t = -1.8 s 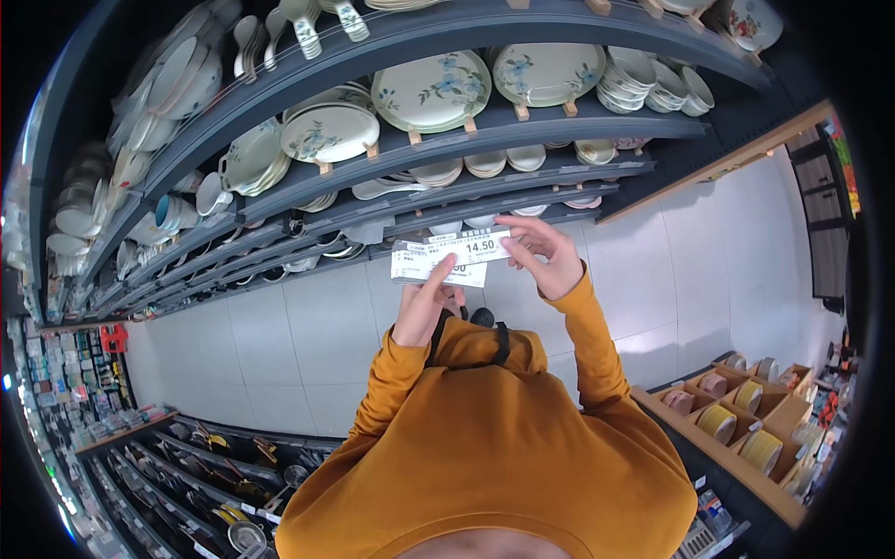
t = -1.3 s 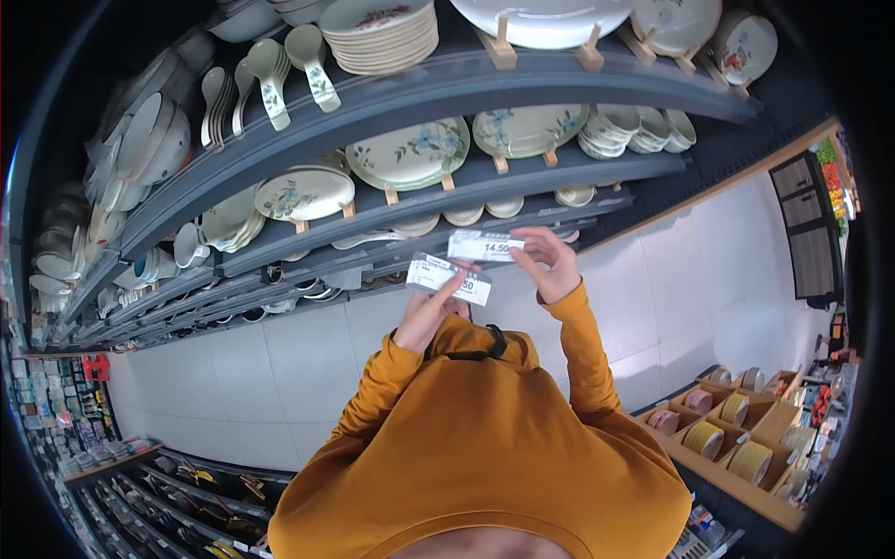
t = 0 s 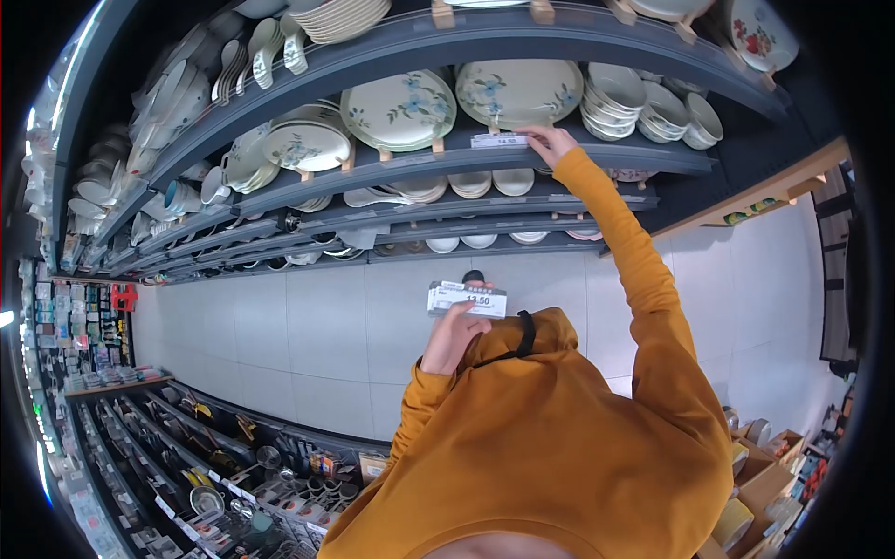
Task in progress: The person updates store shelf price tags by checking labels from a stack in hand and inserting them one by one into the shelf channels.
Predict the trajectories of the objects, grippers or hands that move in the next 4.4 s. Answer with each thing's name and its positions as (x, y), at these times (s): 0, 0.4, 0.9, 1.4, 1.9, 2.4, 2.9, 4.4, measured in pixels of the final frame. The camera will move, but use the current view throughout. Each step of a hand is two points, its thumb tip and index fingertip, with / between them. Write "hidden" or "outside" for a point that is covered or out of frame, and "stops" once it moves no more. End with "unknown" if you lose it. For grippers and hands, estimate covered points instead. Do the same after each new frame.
stack of white price tags: (467, 299) (478, 347) (482, 358) (484, 360) (482, 361) (482, 361) (498, 346) (688, 308)
14.50 price tag: (499, 140) (499, 143) (499, 145) (499, 145) (500, 144) (499, 145) (526, 145) (767, 85)
13.50 price tag: (471, 300) (482, 348) (485, 359) (487, 363) (485, 362) (485, 362) (501, 348) (690, 310)
left hand: (469, 303)/(479, 286) (482, 350)/(492, 332) (485, 363)/(493, 345) (489, 364)/(497, 346) (486, 365)/(494, 346) (486, 366)/(493, 345) (501, 350)/(510, 333) (694, 312)/(694, 299)
right hand: (529, 140)/(518, 130) (529, 141)/(517, 134) (530, 143)/(518, 136) (530, 142)/(520, 136) (530, 143)/(519, 136) (529, 143)/(519, 135) (561, 145)/(557, 135) (792, 96)/(785, 83)

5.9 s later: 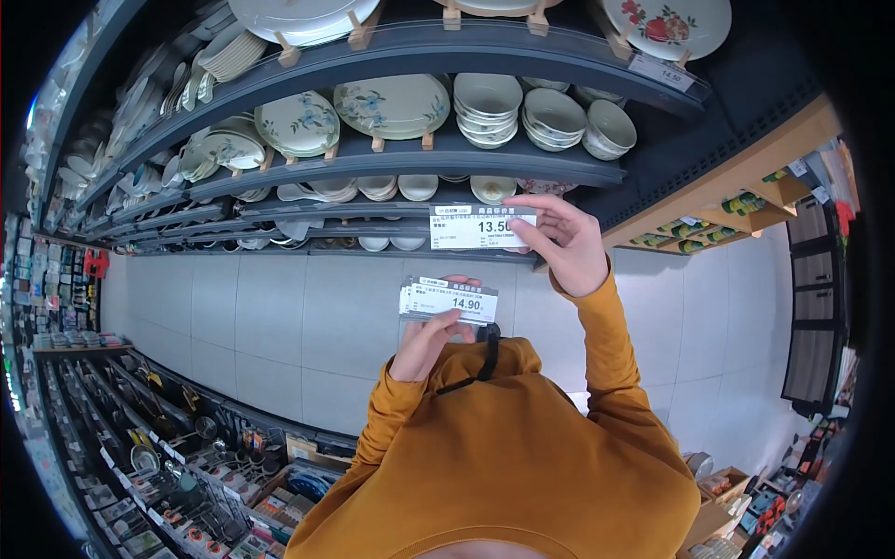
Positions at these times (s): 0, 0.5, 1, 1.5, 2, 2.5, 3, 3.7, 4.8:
stack of white price tags: (449, 300) (327, 286) (275, 301) (298, 293) (396, 288) (464, 282) (475, 262) (490, 264) (482, 279)
13.50 price tag: (482, 228) (355, 216) (277, 223) (369, 234) (554, 151) (552, 152) (552, 162) stops
14.90 price tag: (453, 300) (340, 287) (288, 304) (309, 295) (402, 291) (466, 287) (477, 265) (500, 253) (512, 8)
left hand: (455, 309)/(462, 280) (329, 295)/(343, 271) (274, 306)/(290, 292) (296, 297)/(314, 288) (396, 292)/(410, 280) (470, 285)/(478, 273) (480, 264)/(486, 263) (504, 258)/(509, 256) (487, 282)/(498, 265)
right hand: (514, 231)/(506, 204) (366, 221)/(366, 197) (279, 224)/(281, 206) (384, 238)/(389, 229) (573, 157)/(574, 152) (572, 156)/(570, 151) (570, 169)/(567, 161) (555, 253)/(550, 250) (558, 12)/(557, 3)

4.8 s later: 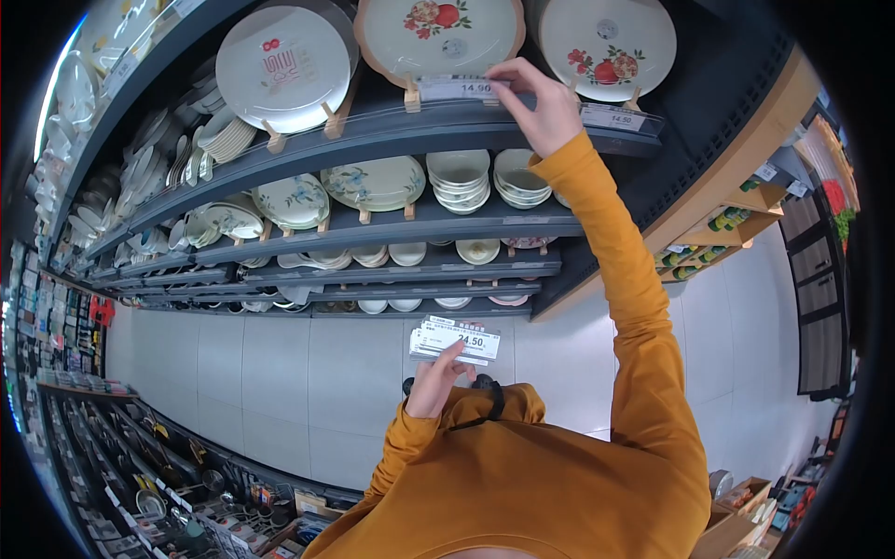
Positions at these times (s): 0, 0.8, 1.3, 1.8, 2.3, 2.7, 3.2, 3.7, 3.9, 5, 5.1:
stack of white price tags: (454, 341) (452, 347) (423, 347) (424, 354) (398, 359) (335, 356) (266, 360) (270, 330) (277, 335) (252, 348) (256, 348)
14.90 price tag: (459, 88) (457, 99) (449, 113) stops
24.50 price tag: (460, 338) (459, 345) (434, 336) (439, 339) (421, 341) (376, 268) (370, 221) (379, 228) stops
4.90 price tag: hidden hidden hidden hidden hidden (338, 354) (269, 357) (274, 329) (281, 333) (239, 310) (241, 310)
left hand: (459, 343)/(469, 327) (457, 351)/(470, 338) (433, 346)/(438, 342) (438, 349)/(442, 345) (411, 356)/(416, 349) (331, 358)/(346, 344) (264, 358)/(275, 352) (267, 330)/(278, 329) (276, 333)/(285, 333) (253, 352)/(262, 337) (257, 353)/(266, 338)
right hand: (497, 86)/(496, 76) (490, 93)/(480, 80) (447, 294)/(443, 279) (477, 337)/(478, 319) (436, 343)/(436, 325) (389, 278)/(391, 268) (377, 222)/(378, 216) (377, 236)/(374, 220) (319, 275)/(325, 260) (248, 308)/(248, 296) (251, 310)/(251, 298)

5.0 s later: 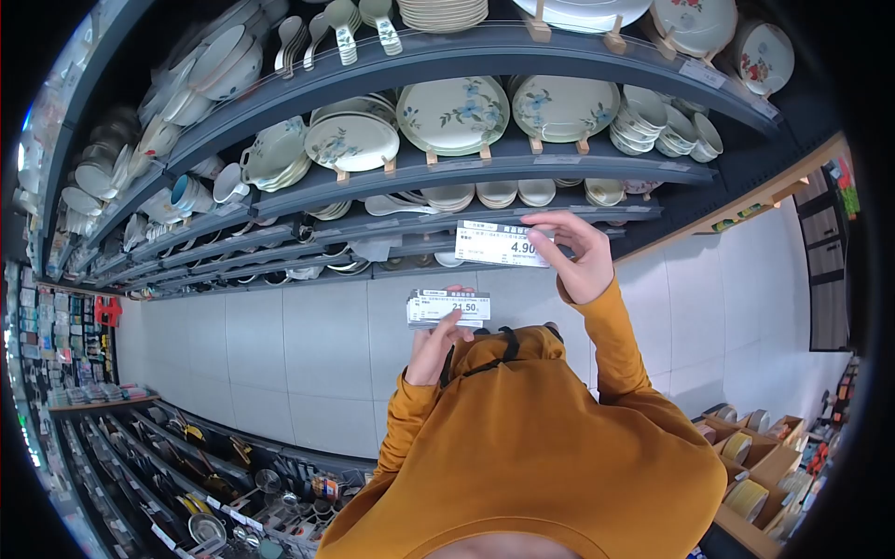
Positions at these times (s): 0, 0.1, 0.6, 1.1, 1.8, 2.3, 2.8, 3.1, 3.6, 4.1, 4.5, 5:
stack of white price tags: (449, 309) (456, 309) (519, 318) (598, 338) (634, 363) (613, 350) (529, 258) (496, 242) (464, 230) (411, 222) (436, 244) (534, 309)
4.90 price tag: (503, 243) (512, 243) (583, 259) (656, 283) (678, 307) (649, 267) (567, 105) (458, 9) (440, 33) (449, 36) stops
21.50 price tag: (453, 306) (460, 306) (523, 317) (600, 337) (636, 363) (616, 350) (534, 258) (500, 241) (469, 229) (424, 199) (454, 215) (561, 281)
left hand: (458, 314)/(460, 291) (465, 314)/(467, 292) (527, 323)/(530, 304) (606, 341)/(606, 325) (643, 367)/(643, 356) (621, 352)/(620, 340) (538, 263)/(543, 251) (502, 243)/(510, 232) (469, 234)/(480, 227) (429, 208)/(439, 203) (460, 229)/(466, 217) (557, 306)/(561, 290)
right hand: (536, 238)/(526, 220) (547, 239)/(537, 222) (625, 256)/(612, 245) (690, 291)/(685, 273) (712, 311)/(707, 296) (682, 276)/(677, 254) (614, 107)/(606, 95) (506, 7)/outside (466, 17)/(458, 8) (474, 190)/(470, 168) (495, 216)/(497, 199) (597, 283)/(600, 275)

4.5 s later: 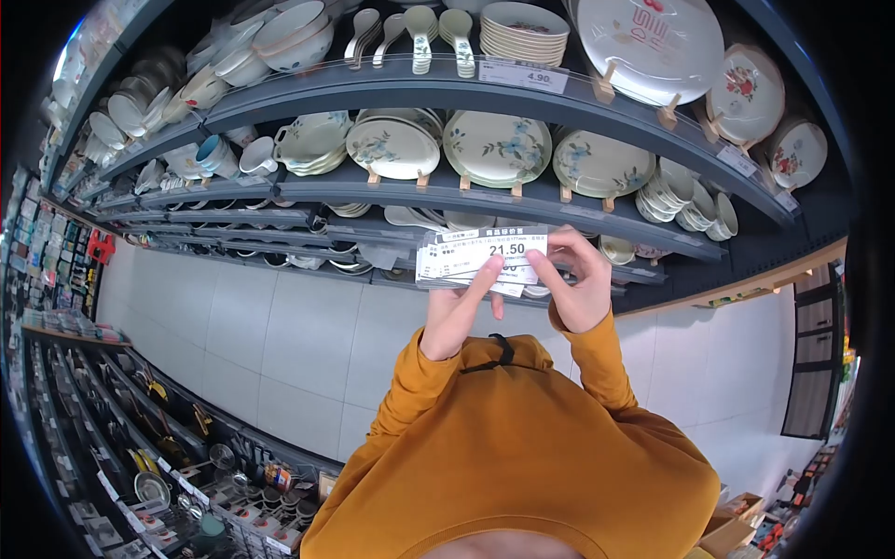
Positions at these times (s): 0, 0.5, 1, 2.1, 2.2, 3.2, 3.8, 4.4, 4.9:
stack of white price tags: (470, 273) (546, 352) (567, 421) (274, 347) (276, 343) (255, 333) (265, 340) (276, 345) (313, 318)
21.50 price tag: (492, 249) (576, 331) (598, 404) (296, 334) (298, 330) (273, 318) (275, 325) (294, 329) (334, 301)
3.50 price tag: hidden (558, 356) hidden (283, 353) (284, 349) (262, 339) (270, 344) (281, 348) (319, 322)
left hand: (496, 264)/(502, 254) (568, 353)/(574, 339) (585, 418)/(588, 406) (282, 345)/(298, 338) (282, 340)/(298, 334) (261, 330)/(277, 324) (264, 335)/(290, 333) (276, 339)/(301, 335) (314, 311)/(341, 310)
right hand: (530, 259)/(536, 244) (606, 339)/(610, 333) (619, 422)/(635, 391) (325, 362)/(332, 324) (325, 361)/(336, 322) (305, 333)/(310, 307) (294, 345)/(303, 315) (319, 347)/(329, 317) (369, 317)/(375, 286)

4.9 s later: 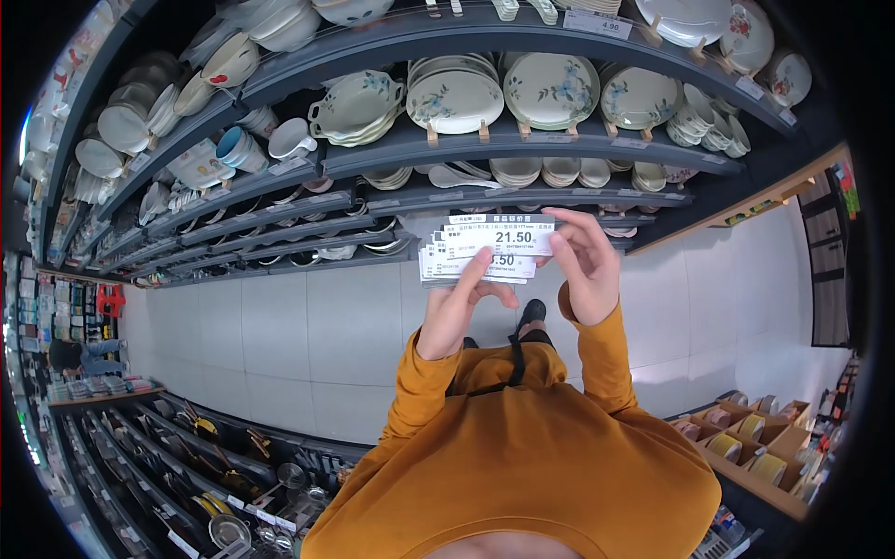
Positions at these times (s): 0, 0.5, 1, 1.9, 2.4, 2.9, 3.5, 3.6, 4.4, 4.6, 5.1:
stack of white price tags: (474, 263) (533, 197) (540, 178) (333, 181) (265, 201) (300, 206) (361, 221) (383, 219) (440, 238) (435, 236) (324, 277)
21.50 price tag: (501, 236) (550, 173) (551, 155) (359, 164) (286, 182) (317, 190) (439, 137) (450, 118) (454, 143) stops
3.50 price tag: (484, 266) (542, 198) (549, 178) (339, 183) (270, 202) (304, 208) (363, 220) (384, 219) (444, 232) (440, 229) (328, 266)
left hand: (481, 252)/(502, 247) (541, 184)/(550, 180) (547, 163)/(552, 160) (338, 172)/(359, 170) (268, 193)/(286, 189) (302, 200)/(321, 199) (364, 223)/(380, 207) (386, 222)/(401, 205) (442, 240)/(457, 238) (438, 236)/(454, 230) (319, 270)/(351, 261)
right hand: (551, 241)/(546, 210) (602, 170)/(588, 150) (593, 144)/(580, 126) (387, 174)/(404, 142) (306, 188)/(317, 157) (328, 194)/(346, 160) (458, 149)/(463, 142) (468, 123)/(472, 118) (482, 150)/(474, 136) (473, 220)/(472, 210) (350, 272)/(357, 276)

